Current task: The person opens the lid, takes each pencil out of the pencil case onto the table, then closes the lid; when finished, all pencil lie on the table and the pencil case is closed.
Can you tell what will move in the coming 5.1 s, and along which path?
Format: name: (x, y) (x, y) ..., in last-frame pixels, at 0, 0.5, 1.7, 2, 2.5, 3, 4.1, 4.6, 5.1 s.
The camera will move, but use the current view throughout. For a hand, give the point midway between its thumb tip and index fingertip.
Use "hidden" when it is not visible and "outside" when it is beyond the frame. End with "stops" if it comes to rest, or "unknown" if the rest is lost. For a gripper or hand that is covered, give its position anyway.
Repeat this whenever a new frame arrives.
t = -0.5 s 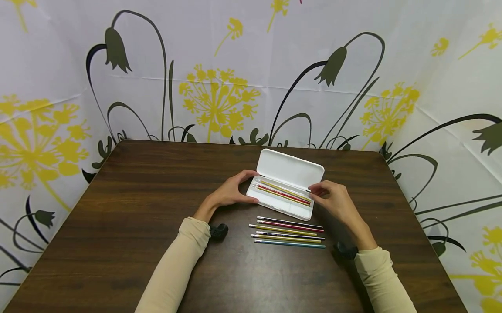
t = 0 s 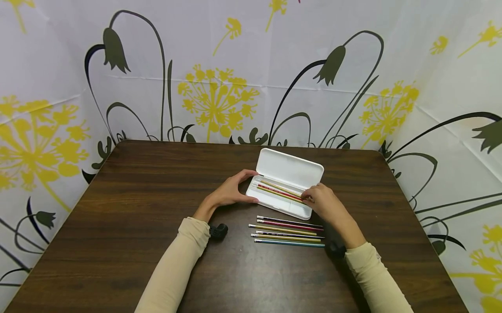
yellow pencil: (284, 190) (283, 192) (287, 234) (287, 239) stops
right hand: (291, 200) (291, 199) (308, 237) (305, 239) (304, 228) (300, 190) (296, 192) (292, 197) (291, 199)

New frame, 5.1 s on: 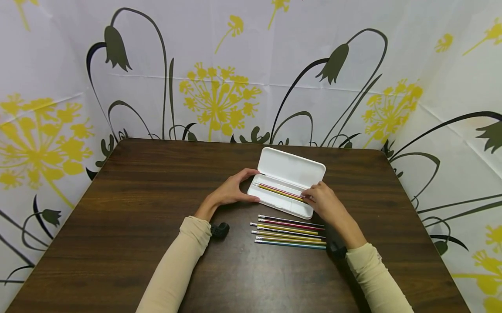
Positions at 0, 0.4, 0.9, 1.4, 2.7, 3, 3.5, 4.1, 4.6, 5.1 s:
red pencil: (285, 191) (284, 192) (290, 179) (291, 198) (290, 224) (289, 225) (289, 226) stops
right hand: (293, 198) (293, 199) (304, 189) (308, 204) (306, 227) (304, 228) (305, 228) (304, 192) (297, 196) (295, 202)

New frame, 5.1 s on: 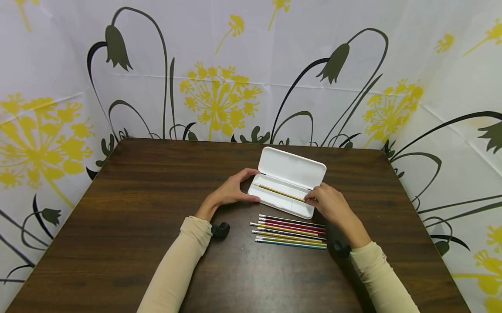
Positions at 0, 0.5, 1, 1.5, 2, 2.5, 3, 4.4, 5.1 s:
yellow and black pencil: (284, 194) (285, 194) (288, 190) (291, 195) (292, 229) stops
right hand: (296, 202) (296, 201) (304, 194) (312, 199) (315, 228) (313, 230) (310, 230) (296, 203) (296, 202)

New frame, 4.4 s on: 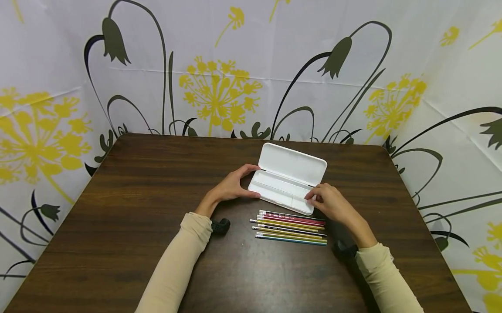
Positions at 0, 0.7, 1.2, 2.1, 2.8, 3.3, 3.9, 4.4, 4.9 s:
black and white pencil: (282, 191) (283, 191) (287, 184) (293, 212) (293, 232) stops
right hand: (297, 200) (297, 199) (304, 194) (316, 216) (318, 233) (316, 235) (315, 237) (323, 182) (316, 164)

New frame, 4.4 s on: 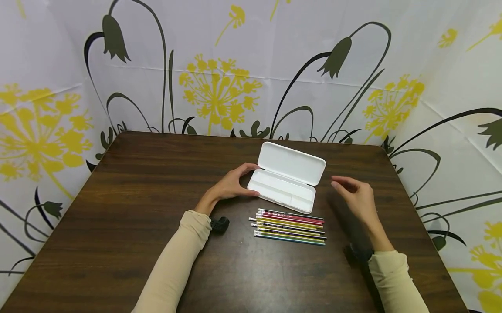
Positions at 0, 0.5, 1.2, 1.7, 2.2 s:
white pencil case: (286, 177) (286, 178) (283, 186) stops
right hand: (322, 181) (315, 163) (309, 187) (300, 196) (300, 198)

